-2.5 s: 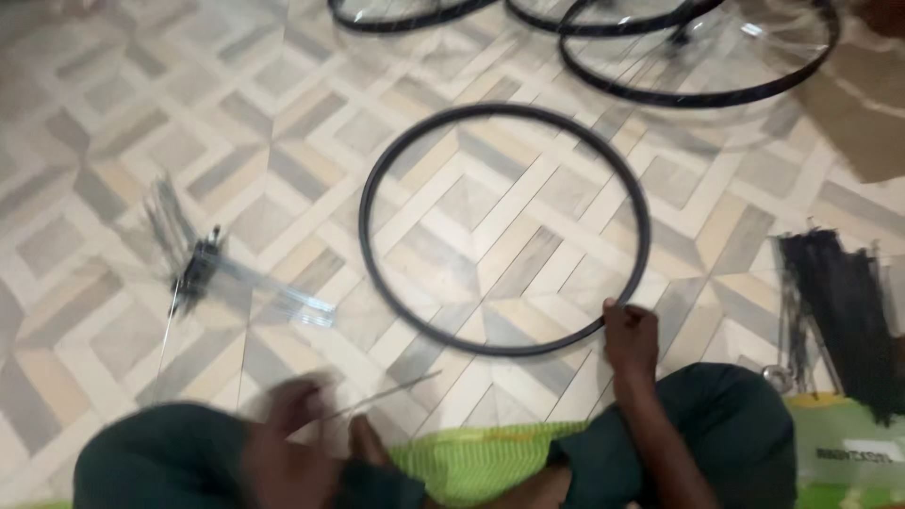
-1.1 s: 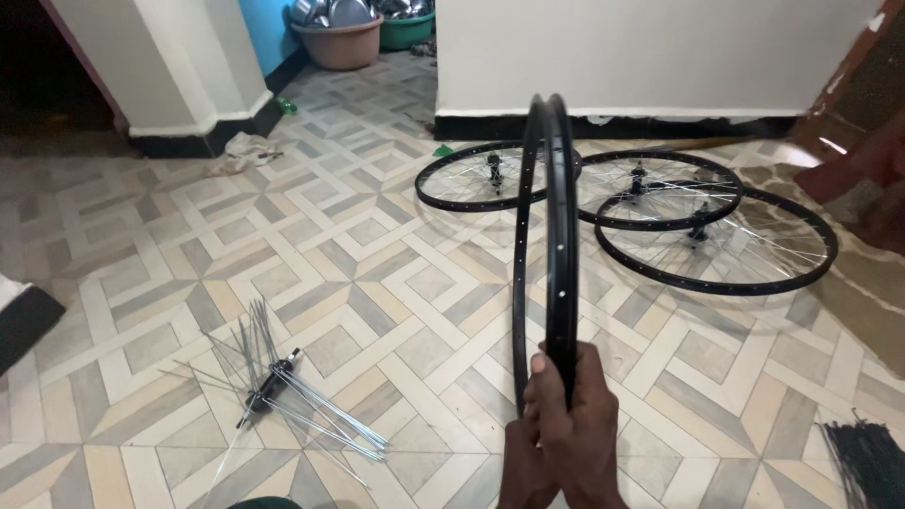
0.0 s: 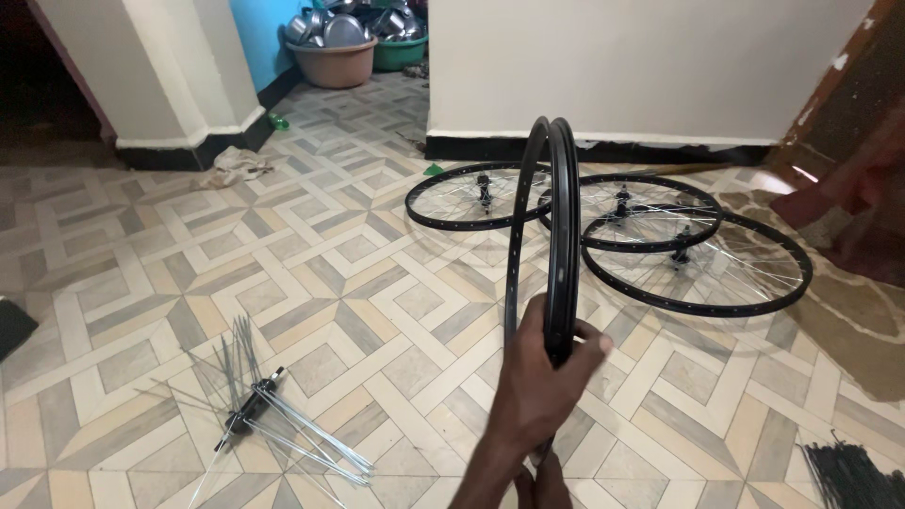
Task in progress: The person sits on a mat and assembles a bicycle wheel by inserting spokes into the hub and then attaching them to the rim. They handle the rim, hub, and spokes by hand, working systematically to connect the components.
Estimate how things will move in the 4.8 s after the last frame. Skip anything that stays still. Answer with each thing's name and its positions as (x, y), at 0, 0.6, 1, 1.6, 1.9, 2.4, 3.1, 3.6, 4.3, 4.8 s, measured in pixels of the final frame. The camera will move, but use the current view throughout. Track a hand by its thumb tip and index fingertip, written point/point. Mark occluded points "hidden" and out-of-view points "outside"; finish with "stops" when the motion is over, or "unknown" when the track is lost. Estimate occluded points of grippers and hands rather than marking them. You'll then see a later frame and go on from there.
black bicycle rim: (542, 290) (549, 294) (540, 276) (539, 281) (553, 294) (571, 409) (541, 412) (530, 410) stops
left hand: (602, 338)/(577, 320) (619, 350)/(601, 348) (598, 329)/(583, 324) (587, 334)/(580, 338) (593, 335)/(583, 329) (494, 400)/(487, 406) (425, 475)/(401, 492) (389, 463)/(365, 494) (112, 441)/(124, 446) (165, 429)/(186, 430)
right hand: (512, 457)/(526, 437) (519, 466)/(543, 443) (523, 478)/(535, 457) (534, 498)/(542, 470) (568, 482)/(569, 478) (697, 490)/(682, 499) outside outside (245, 491)/(278, 416) (290, 451)/(293, 442)

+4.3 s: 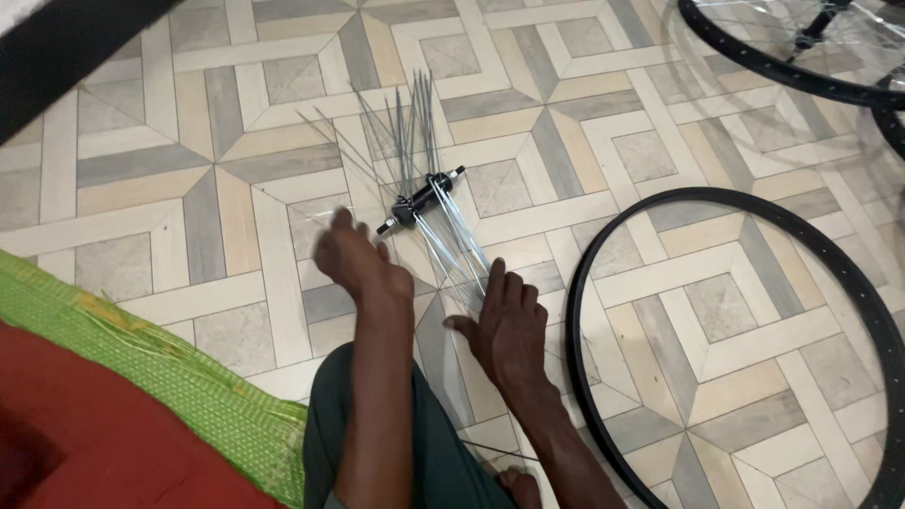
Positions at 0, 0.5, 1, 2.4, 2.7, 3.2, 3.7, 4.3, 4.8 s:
black hub with silver spokes: (421, 199) (442, 210) (443, 207) (742, 385) (741, 380) (744, 350) (730, 340) (737, 332) (749, 341)
left hand: (344, 215)/(346, 218) (391, 224)/(401, 227) (434, 225)/(439, 229) (814, 289)/(820, 298) (844, 322)/(823, 324) (831, 334)/(812, 325) (798, 319)/(773, 313) (794, 418)/(788, 411) (825, 440)/(810, 428)
right hand: (454, 326)/(504, 265) (503, 306)/(509, 299) (506, 319)/(515, 301) outside outside outside outside outside outside

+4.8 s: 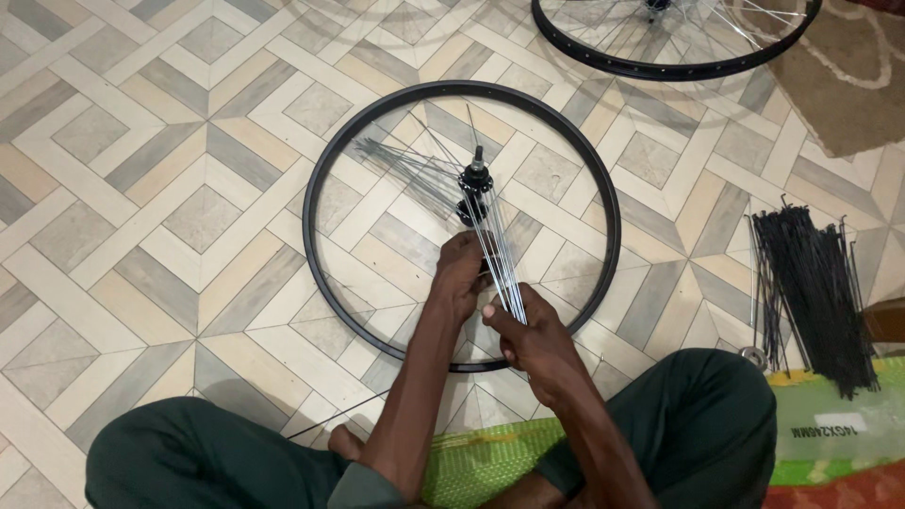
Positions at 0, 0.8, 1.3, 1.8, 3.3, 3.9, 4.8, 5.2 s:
black hub with silver spokes: (474, 192) (478, 193) (473, 191) (480, 188) (464, 184) (464, 191) (455, 197) (457, 193)
left hand: (491, 238)/(491, 235) (495, 249)/(498, 242) (431, 224)/(435, 215) (473, 185)/(475, 205) (483, 197)/(484, 197) (459, 210)/(458, 230) (463, 230)/(454, 236) (487, 228)/(479, 248)
right hand: (483, 307)/(492, 311) (487, 313)/(489, 307) (488, 304)/(483, 306) (495, 306)/(486, 303) (483, 304)/(483, 294) (505, 299)/(493, 275) (510, 297)/(502, 271) (504, 290)/(498, 283)

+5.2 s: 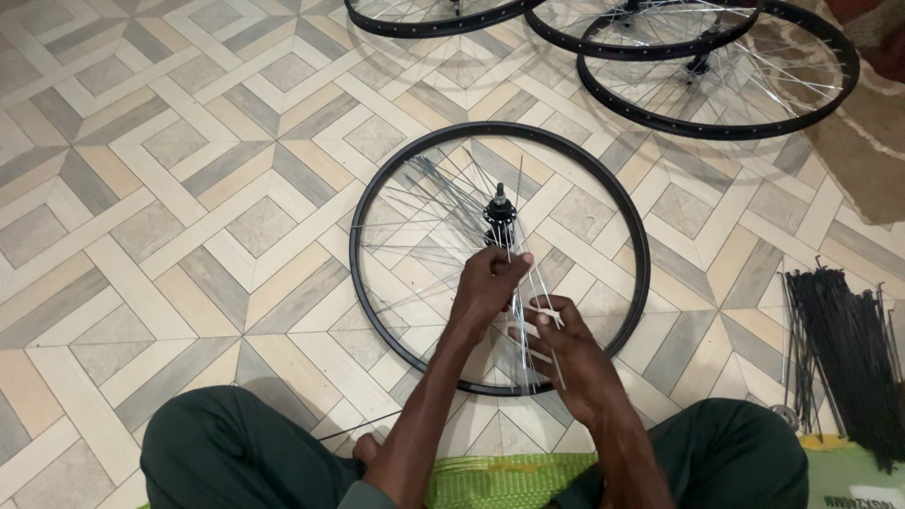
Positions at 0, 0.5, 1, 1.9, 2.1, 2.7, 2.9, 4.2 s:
left hand: (525, 256)/(515, 274) (470, 244)/(486, 247) (519, 244)/(497, 271) (478, 214)/(489, 211) (478, 215)/(488, 210) (491, 210)/(500, 207) (493, 213)/(509, 214) (545, 230)/(534, 217)
right hand: (538, 315)/(532, 309) (538, 310)/(522, 288) (533, 317)/(515, 300) (541, 317)/(534, 312) (601, 275)/(598, 256) (566, 257)/(584, 220) (507, 303)/(553, 244) (586, 246)/(533, 260)

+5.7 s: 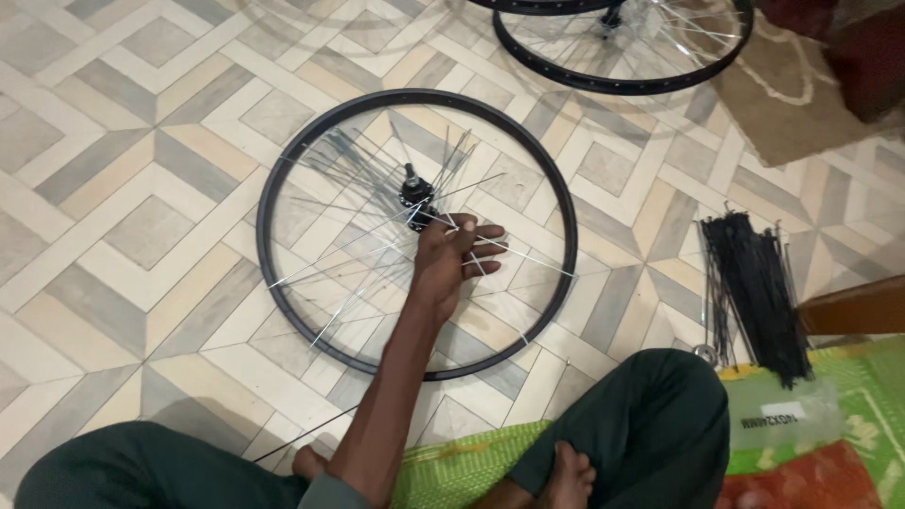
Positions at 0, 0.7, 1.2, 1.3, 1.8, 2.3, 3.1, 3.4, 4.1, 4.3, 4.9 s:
black bicycle rim: (417, 235) (417, 235) (417, 235) (417, 235) (417, 235) (417, 235) (417, 235) (417, 235) (433, 224) (412, 241) (386, 237)
handful of silver spoke nipples: hidden hidden hidden hidden hidden hidden (669, 380) hidden hidden hidden (599, 299)
left hand: (473, 222)/(473, 221) (471, 225)/(472, 223) (471, 222)/(475, 221) (469, 222)/(471, 219) (467, 220)/(468, 218) (467, 215)/(466, 213) (464, 218)/(466, 214) (461, 215)/(461, 215) (466, 220)/(466, 222) (466, 211)/(467, 214) (468, 202)/(468, 207)
right hand: (650, 421)/(662, 412) (556, 439)/(565, 429) (550, 434)/(557, 430) (550, 434)/(556, 432) (551, 444)/(554, 447) (563, 441)/(561, 449) (696, 340)/(672, 359) (579, 295)/(566, 309) (571, 286)/(587, 307) (570, 294)/(588, 312) (572, 300)/(587, 313)

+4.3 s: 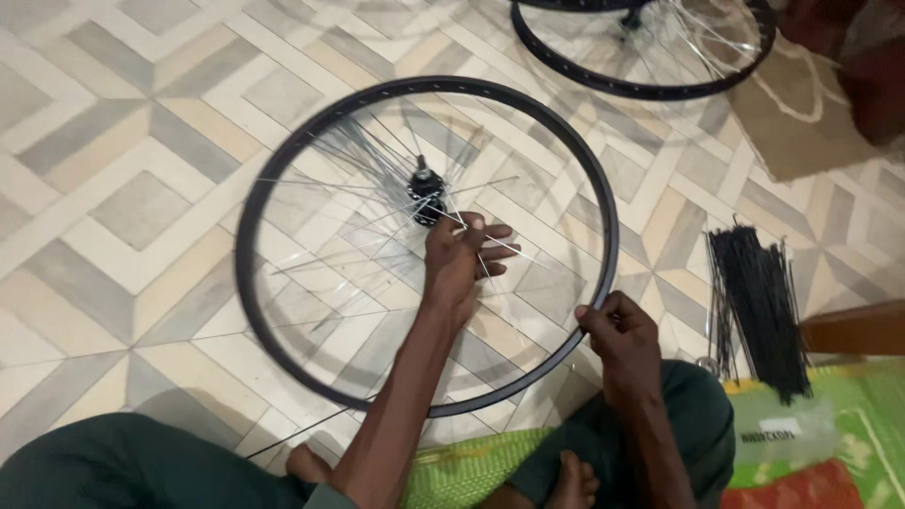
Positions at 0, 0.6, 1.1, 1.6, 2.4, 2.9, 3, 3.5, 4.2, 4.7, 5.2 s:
black bicycle rim: (427, 245) (398, 240) (400, 235) (397, 238) (385, 241) (374, 238) (372, 239) (361, 262) (339, 266) stops
black hub with silver spokes: (427, 197) (426, 186) (427, 188) (432, 190) (429, 191) (434, 189) (436, 189) (446, 193) (447, 196) (445, 190) (448, 188)
left hand: (479, 216)/(479, 219) (483, 207)/(480, 212) (484, 206)/(483, 212) (488, 208)/(487, 215) (479, 209)/(488, 209) (485, 213)/(494, 215) (492, 217)/(495, 218) (527, 284)/(527, 290) (528, 296)/(519, 280) stops
right hand: (581, 308)/(598, 327) (581, 313)/(596, 328) (584, 313)/(599, 324) (582, 316)/(595, 326) (582, 310)/(580, 317) (573, 302)/(572, 313) (566, 302)/(567, 315) (548, 297)/(547, 308) (616, 315)/(601, 304) (606, 290)/(596, 293) (605, 294)/(603, 295)

